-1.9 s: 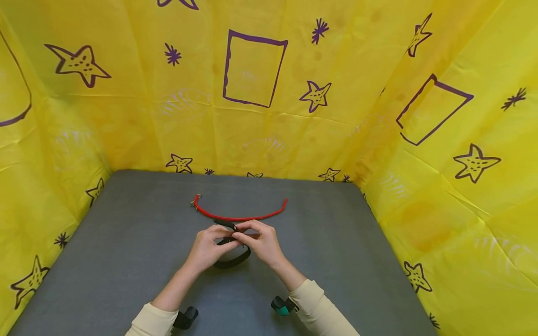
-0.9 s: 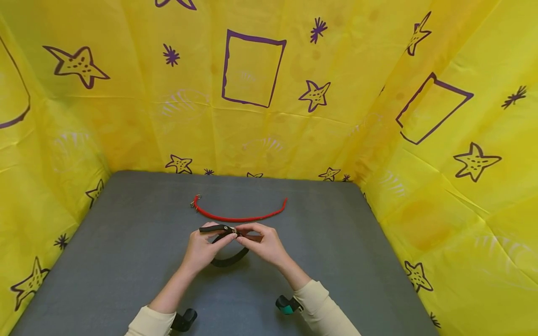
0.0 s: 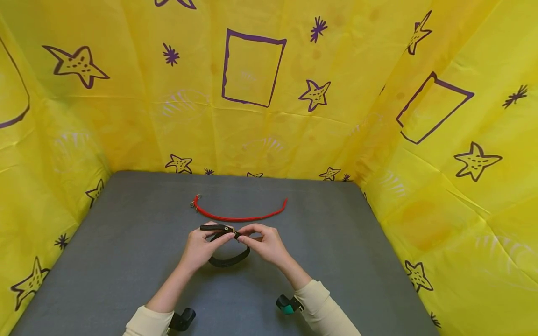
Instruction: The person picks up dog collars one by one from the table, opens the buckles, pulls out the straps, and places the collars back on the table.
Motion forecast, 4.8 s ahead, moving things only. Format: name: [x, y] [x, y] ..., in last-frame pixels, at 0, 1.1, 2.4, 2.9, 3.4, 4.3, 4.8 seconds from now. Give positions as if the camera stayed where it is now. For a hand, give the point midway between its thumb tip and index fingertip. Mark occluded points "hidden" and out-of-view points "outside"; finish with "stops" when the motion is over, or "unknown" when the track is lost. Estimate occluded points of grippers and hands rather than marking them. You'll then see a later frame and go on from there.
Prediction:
left hand: [227, 235] [228, 234] [229, 235] [227, 234] [224, 232] [217, 230] [215, 233]
right hand: [235, 238] [233, 235] [233, 236] [234, 237] [236, 238] [241, 239] [247, 240]

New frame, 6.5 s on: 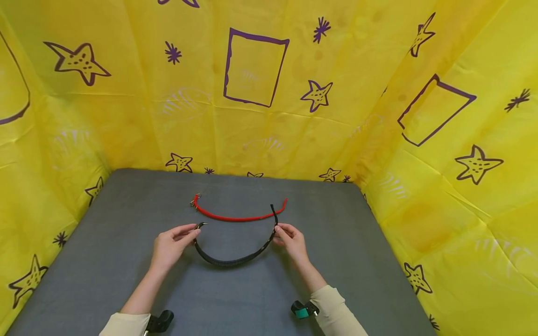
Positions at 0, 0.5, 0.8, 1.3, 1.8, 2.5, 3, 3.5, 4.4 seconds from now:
black dog collar: [235, 263] [237, 257] [238, 254] [240, 252] stops
left hand: [192, 230] [186, 230] [184, 230] [183, 232] [182, 232] [181, 235] stops
right hand: [272, 228] [277, 231] [279, 232] [281, 234] [281, 235] stops

